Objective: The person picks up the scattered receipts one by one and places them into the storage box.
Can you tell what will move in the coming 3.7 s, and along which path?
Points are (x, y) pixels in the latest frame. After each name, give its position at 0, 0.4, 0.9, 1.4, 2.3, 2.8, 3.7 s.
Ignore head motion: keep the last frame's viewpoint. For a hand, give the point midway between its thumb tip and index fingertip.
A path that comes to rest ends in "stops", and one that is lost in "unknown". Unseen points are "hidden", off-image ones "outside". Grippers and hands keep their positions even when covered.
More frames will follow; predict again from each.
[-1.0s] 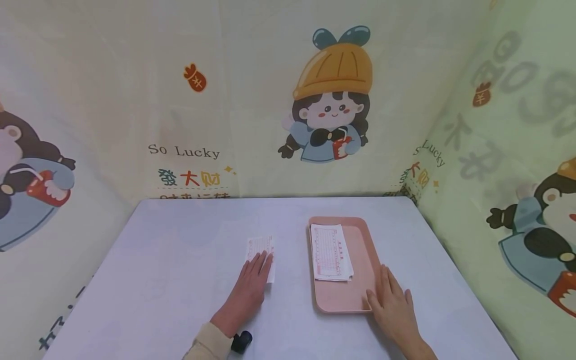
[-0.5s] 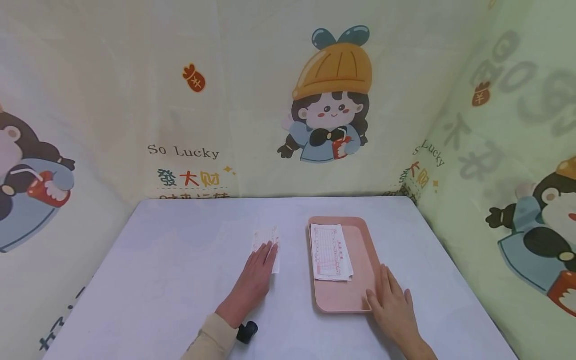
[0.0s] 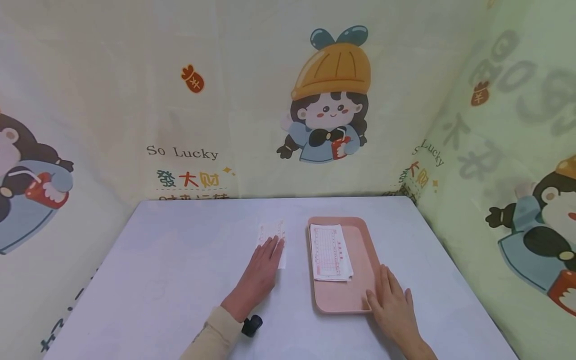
white paper receipt: (272, 243) (280, 241) (291, 238) (304, 236) (327, 250) stops
left hand: (276, 257) (284, 254) (295, 250) (311, 248) (335, 257) (340, 258) (340, 265)

